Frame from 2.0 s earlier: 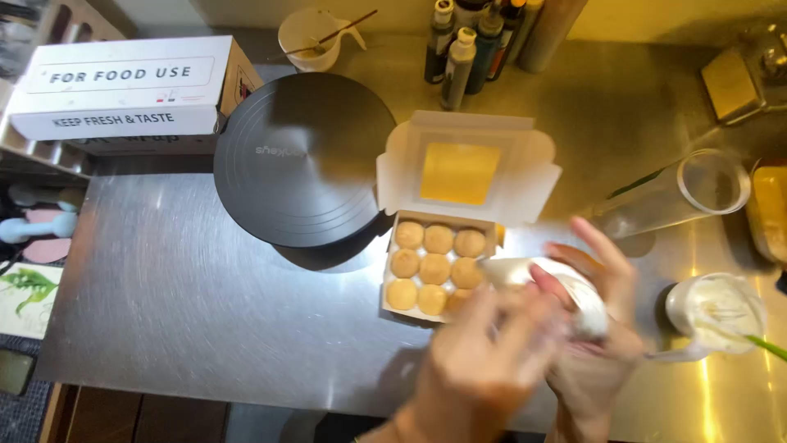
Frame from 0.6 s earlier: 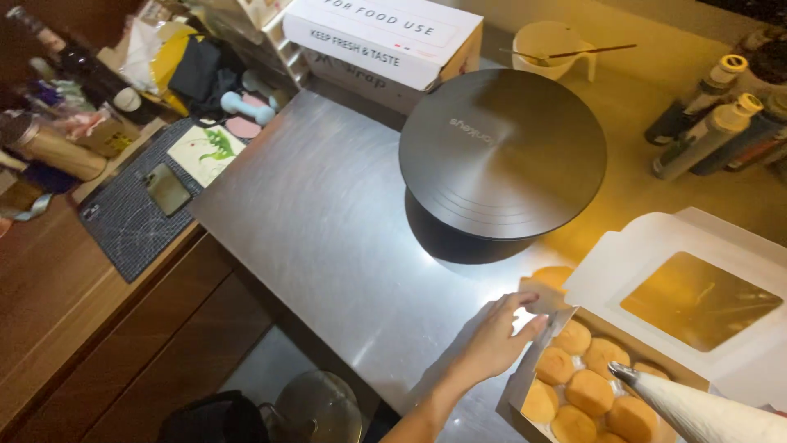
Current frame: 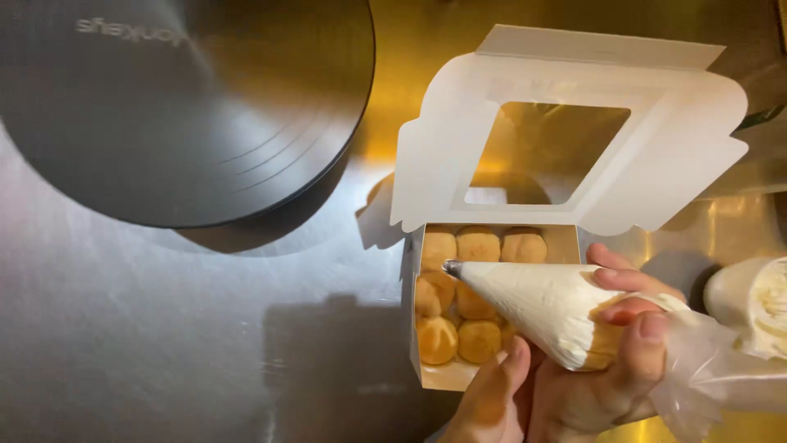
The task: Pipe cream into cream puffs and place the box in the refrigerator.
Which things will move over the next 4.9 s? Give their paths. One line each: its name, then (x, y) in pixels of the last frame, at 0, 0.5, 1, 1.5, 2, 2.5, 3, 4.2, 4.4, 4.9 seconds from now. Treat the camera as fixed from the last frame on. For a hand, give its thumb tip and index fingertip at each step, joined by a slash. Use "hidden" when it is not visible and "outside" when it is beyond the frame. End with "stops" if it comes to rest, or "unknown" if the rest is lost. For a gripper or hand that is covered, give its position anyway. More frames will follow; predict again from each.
piping bag of white cream: (559, 310) (535, 293) (530, 295) (532, 294) (524, 292) (514, 295) (516, 305) (569, 312) (577, 312) (568, 294)
left hand: (516, 353)/(554, 350) (496, 302)/(531, 294) (489, 301)/(523, 289) (491, 299)/(527, 296) (478, 298)/(520, 291) (474, 304)/(516, 285) (477, 306)/(520, 294) (538, 327)/(537, 298) (537, 323)/(551, 322) (527, 296)/(557, 302)
right hand: (638, 321)/(602, 315) (606, 313)/(579, 302) (605, 315)/(575, 302) (613, 321)/(586, 299) (613, 326)/(580, 303) (598, 322)/(563, 307) (599, 327)/(559, 319) (670, 341)/(613, 320) (667, 339)/(616, 320) (652, 317)/(606, 312)

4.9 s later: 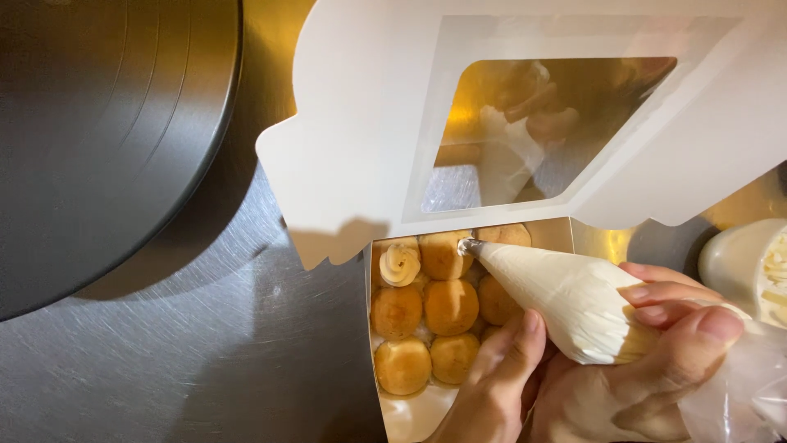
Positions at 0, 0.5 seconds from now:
right hand: (713, 347)/(634, 325) (718, 367)/(632, 333)

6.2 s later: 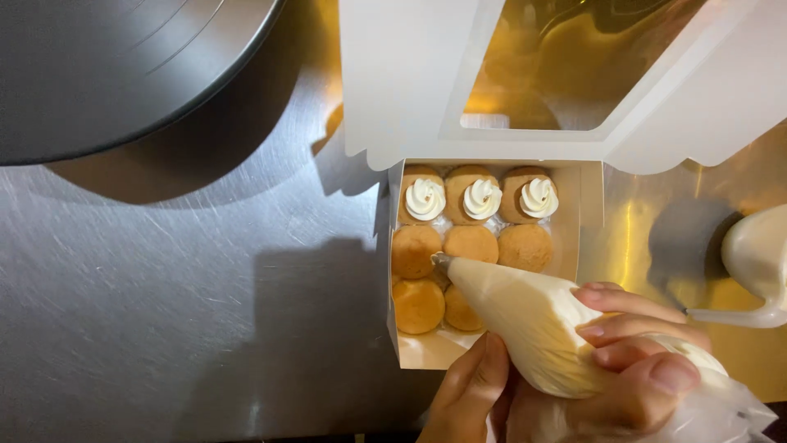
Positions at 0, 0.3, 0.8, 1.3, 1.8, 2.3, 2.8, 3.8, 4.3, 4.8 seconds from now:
piping bag of white cream: (541, 326) (527, 330) (527, 331) (521, 342) (519, 349) (530, 345) (581, 354) (590, 335) (572, 337) (569, 350)
left hand: (490, 337)/(532, 312) (476, 340)/(531, 323) (478, 342)/(523, 321) (471, 347)/(519, 326) (472, 357)/(517, 329) (483, 351)/(535, 325) (523, 363)/(546, 311) (527, 329)/(580, 330) (519, 340)/(571, 325) (518, 352)/(574, 332)
right hand: (682, 388)/(605, 354) (653, 394)/(582, 359) (656, 395)/(584, 357) (648, 404)/(573, 374) (643, 398)/(570, 383) (658, 393)/(583, 377) (698, 403)/(614, 370) outside/(661, 426) unknown

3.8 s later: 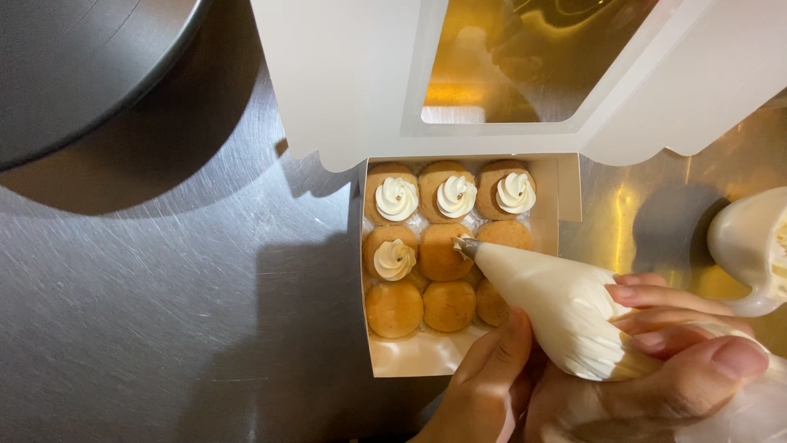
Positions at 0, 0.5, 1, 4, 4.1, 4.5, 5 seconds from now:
piping bag of white cream: (572, 313) (556, 316) (552, 330) (600, 341) (604, 341) (614, 333) (550, 390)
left hand: (510, 311)/(565, 310) (501, 322)/(555, 305) (499, 334)/(558, 311) (551, 339)/(607, 332) (552, 341)/(613, 334) (561, 331)/(607, 321) (507, 413)/(529, 351)

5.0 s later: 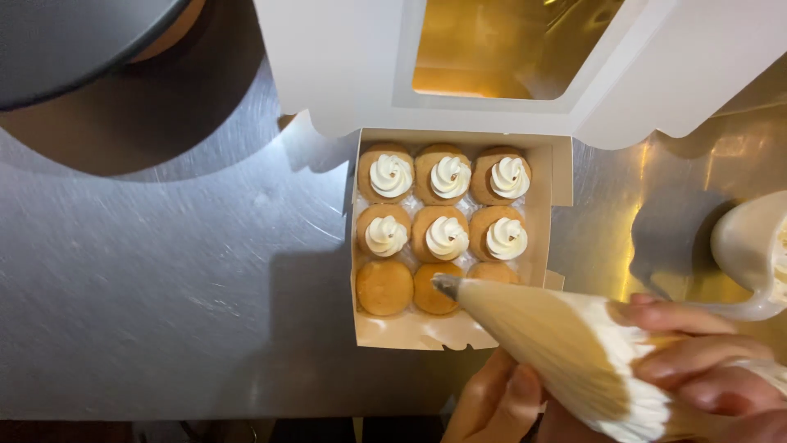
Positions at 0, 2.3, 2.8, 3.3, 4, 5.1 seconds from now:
piping bag of white cream: (578, 354) (459, 361) (517, 360) (542, 354) (522, 365) (530, 369)
right hand: (758, 414)/(714, 379) (573, 409)/(522, 401) outside/(635, 399) outside outside/(588, 406) (666, 426)/(590, 415)

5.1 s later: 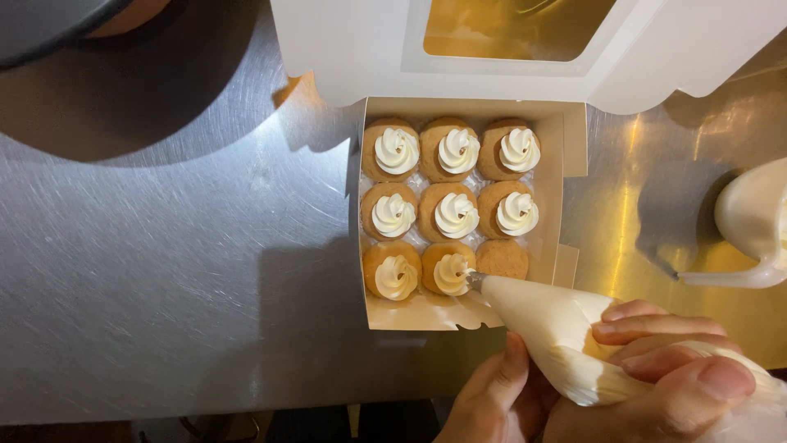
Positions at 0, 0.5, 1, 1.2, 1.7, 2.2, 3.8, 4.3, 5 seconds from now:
piping bag of white cream: (566, 335) (636, 348) (610, 339) (607, 337) (606, 339) (589, 346) outside outside outside
left hand: (509, 335)/(577, 320) (575, 366)/(612, 318) (547, 328)/(603, 329) (545, 323)/(607, 327) (543, 326)/(603, 328) (534, 339)/(597, 331) outside outside outside
right hand: (723, 377)/(630, 375) outside/(772, 387) (758, 417)/(661, 370) (767, 418)/(664, 373) (772, 421)/(666, 382) (748, 396)/(647, 392) unknown

